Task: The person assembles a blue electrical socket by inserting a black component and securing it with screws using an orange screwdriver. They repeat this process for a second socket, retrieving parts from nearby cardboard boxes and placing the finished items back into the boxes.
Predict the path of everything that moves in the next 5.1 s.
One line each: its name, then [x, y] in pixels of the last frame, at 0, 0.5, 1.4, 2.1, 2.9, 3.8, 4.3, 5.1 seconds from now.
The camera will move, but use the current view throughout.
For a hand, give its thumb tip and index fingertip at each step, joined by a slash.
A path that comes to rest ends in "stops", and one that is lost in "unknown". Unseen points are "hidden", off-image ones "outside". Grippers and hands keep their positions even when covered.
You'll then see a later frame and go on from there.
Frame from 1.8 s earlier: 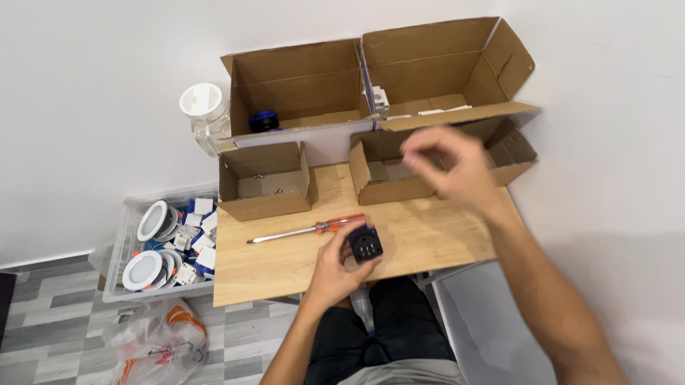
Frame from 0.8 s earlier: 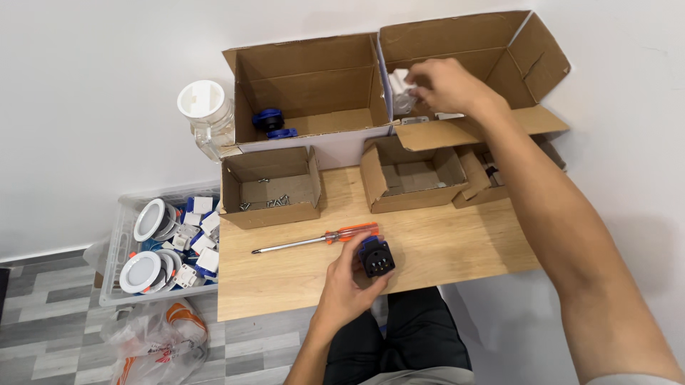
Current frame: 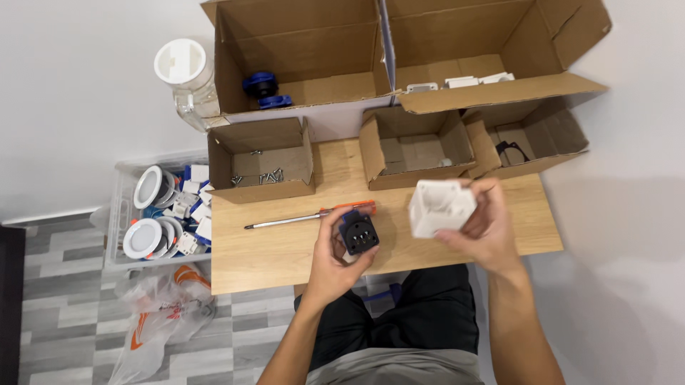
blue and black socket: [359, 232] [344, 227] [408, 218] [411, 222] stops
white socket housing: [441, 209] [409, 225] [414, 233] [414, 237] [412, 239] [406, 239] stops
left hand: [379, 250]/[352, 205] [323, 233]/[337, 199] [413, 237]/[412, 211] [413, 240]/[417, 216] [410, 245]/[413, 219] [402, 250]/[405, 227] [407, 248]/[405, 225] [411, 242]/[410, 217]
right hand: [434, 235]/[468, 195] [402, 243]/[412, 204] [399, 243]/[406, 205] [403, 244]/[406, 206] [402, 246]/[405, 209] [422, 221]/[415, 182] [384, 175]/[381, 156] [394, 159]/[383, 147]

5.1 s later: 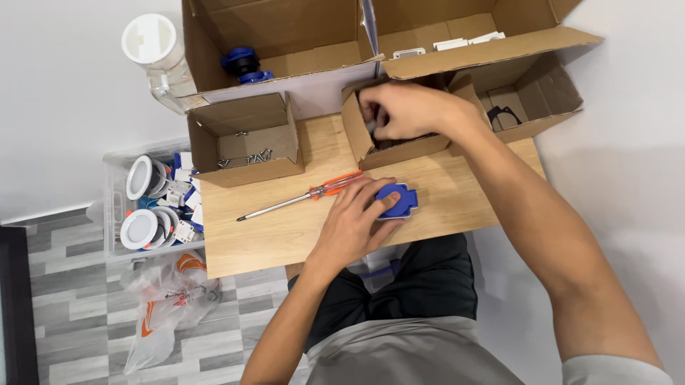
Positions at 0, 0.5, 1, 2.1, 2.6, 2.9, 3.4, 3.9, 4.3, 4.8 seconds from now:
blue and black socket: [396, 201] [391, 206] [379, 212] [379, 213] [379, 220] [379, 228] [364, 239] [336, 235] [333, 239] [339, 216]
white socket housing: [398, 214] [395, 217] [384, 221] [392, 202] [387, 200] [376, 204] [365, 214] [341, 220] [333, 224] [337, 205]
small white round plug: [374, 126] [446, 149] [423, 203] [408, 205] [402, 207] hidden hidden hidden hidden hidden
orange screwdriver: [304, 197] [304, 197] [304, 197] [304, 197] [304, 197] [304, 197] [304, 197] [304, 197] [304, 197] [336, 150]
left hand: [402, 219]/[400, 195] [401, 223]/[393, 201] [391, 227]/[380, 203] [393, 224]/[383, 206] [387, 222]/[379, 218] [378, 229]/[383, 231] [365, 238]/[369, 239] [348, 244]/[339, 232] [347, 253]/[334, 233] [350, 232]/[336, 211]
right hand: [382, 136]/[370, 124] [445, 162]/[441, 150] [420, 215]/[419, 200] [406, 211]/[405, 198] [397, 212]/[400, 202] [392, 192]/[404, 223] [388, 216]/[387, 221] [360, 201]/[356, 189] [342, 196]/[328, 189] [380, 149]/[386, 131]

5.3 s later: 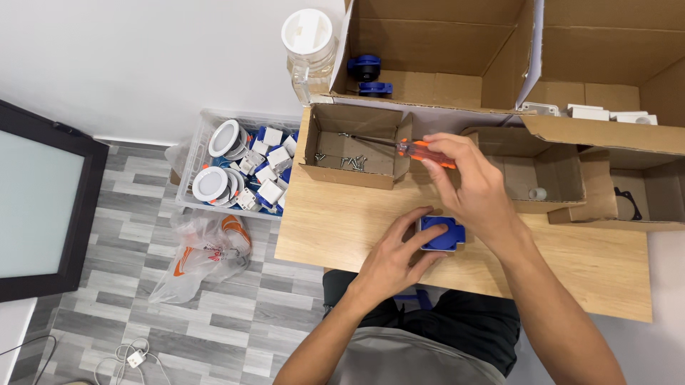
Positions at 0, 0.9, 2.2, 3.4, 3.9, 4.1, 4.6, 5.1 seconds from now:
orange screwdriver: [400, 147] [487, 172] [550, 252] [511, 199] [500, 185] [504, 184] [502, 193] [500, 185]
small metal screw: [344, 134] [396, 152] [440, 222] [507, 245] [497, 240] [497, 239] [512, 246] [498, 240]
left hand: [443, 252]/[446, 227] [431, 250]/[421, 223] [436, 222]/[440, 214] [477, 262]/[462, 221] [475, 259]/[462, 221] stops
right hand: [423, 157]/[427, 146] [545, 198]/[561, 182] [646, 298]/[659, 294] [544, 204]/[564, 157] [504, 166]/[532, 136] [482, 173]/[525, 151] [527, 212]/[519, 158] [469, 189]/[521, 154]

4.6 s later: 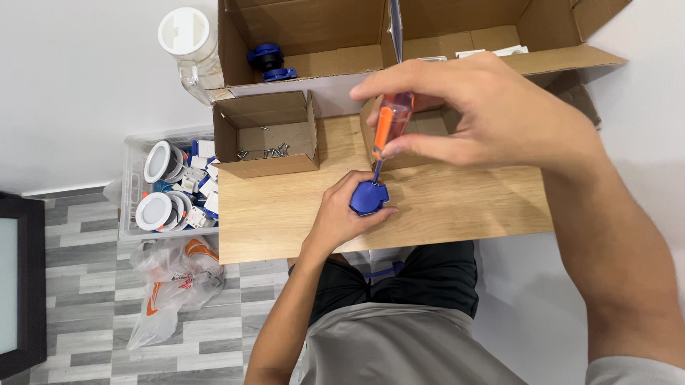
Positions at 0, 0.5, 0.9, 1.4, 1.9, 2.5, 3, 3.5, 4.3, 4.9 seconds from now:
right hand: [383, 149]/[355, 100] [340, 143]/[370, 98] [413, 145]/[347, 115] [330, 154]/[371, 99] [392, 155]/[343, 114] [329, 142]/[376, 102] [371, 151]/[350, 88] [325, 140]/[367, 91] [335, 160]/[363, 105] [389, 160]/[342, 124]

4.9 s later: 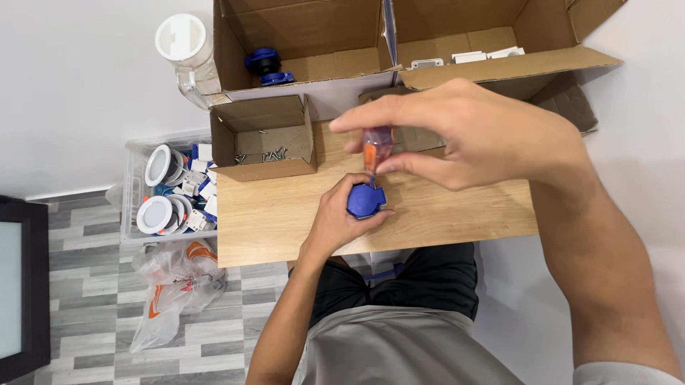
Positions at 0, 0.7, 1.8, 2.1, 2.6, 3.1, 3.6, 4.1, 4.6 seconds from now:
orange screwdriver: [374, 158] [378, 148] [378, 147] [367, 122] [276, 117] [325, 106] [434, 187] [445, 205] [441, 210]
small metal screw: [261, 132] [261, 132] [261, 132] [261, 132] [251, 133] [252, 117] [326, 180] [337, 195] [339, 211]
left hand: [393, 214]/[372, 182] [392, 215]/[370, 183] [392, 216]/[370, 183] [392, 214]/[371, 186] [392, 216]/[371, 184] [373, 208]/[356, 179] [336, 194]/[315, 166] [336, 197]/[338, 188] [334, 212]/[338, 201]
right hand: [382, 164]/[335, 128] [327, 167]/[357, 116] [361, 161]/[370, 120] [372, 134]/[423, 54] [289, 124]/[289, 104] [346, 113]/[365, 91] [490, 199]/[516, 185] [497, 217]/[524, 206] [490, 218]/[508, 210]

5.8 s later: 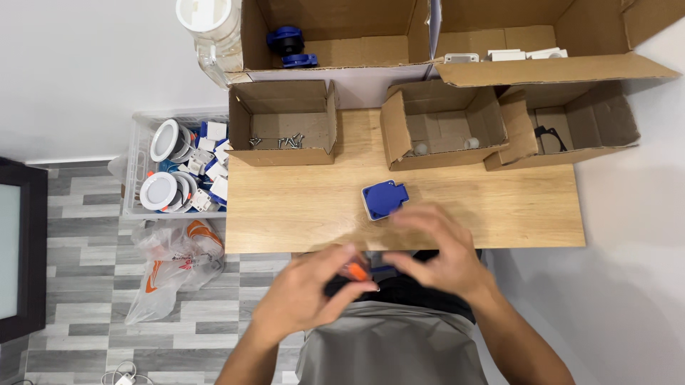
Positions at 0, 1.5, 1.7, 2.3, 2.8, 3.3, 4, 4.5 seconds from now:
orange screwdriver: [354, 269] [353, 157] [355, 150] [357, 155] [358, 149] [363, 163] [361, 168] [363, 168]
left hand: [371, 290]/[357, 252] [365, 173]/[341, 104] [363, 164]/[350, 73] [351, 143]/[342, 133] [381, 156]/[370, 118] [301, 144]/[346, 164] [364, 118]/[351, 135] [301, 149]/[363, 177]
right hand: [383, 256]/[395, 220] [373, 225]/[384, 180] [373, 224]/[383, 181] [373, 224]/[384, 180] [373, 225]/[383, 183] stops

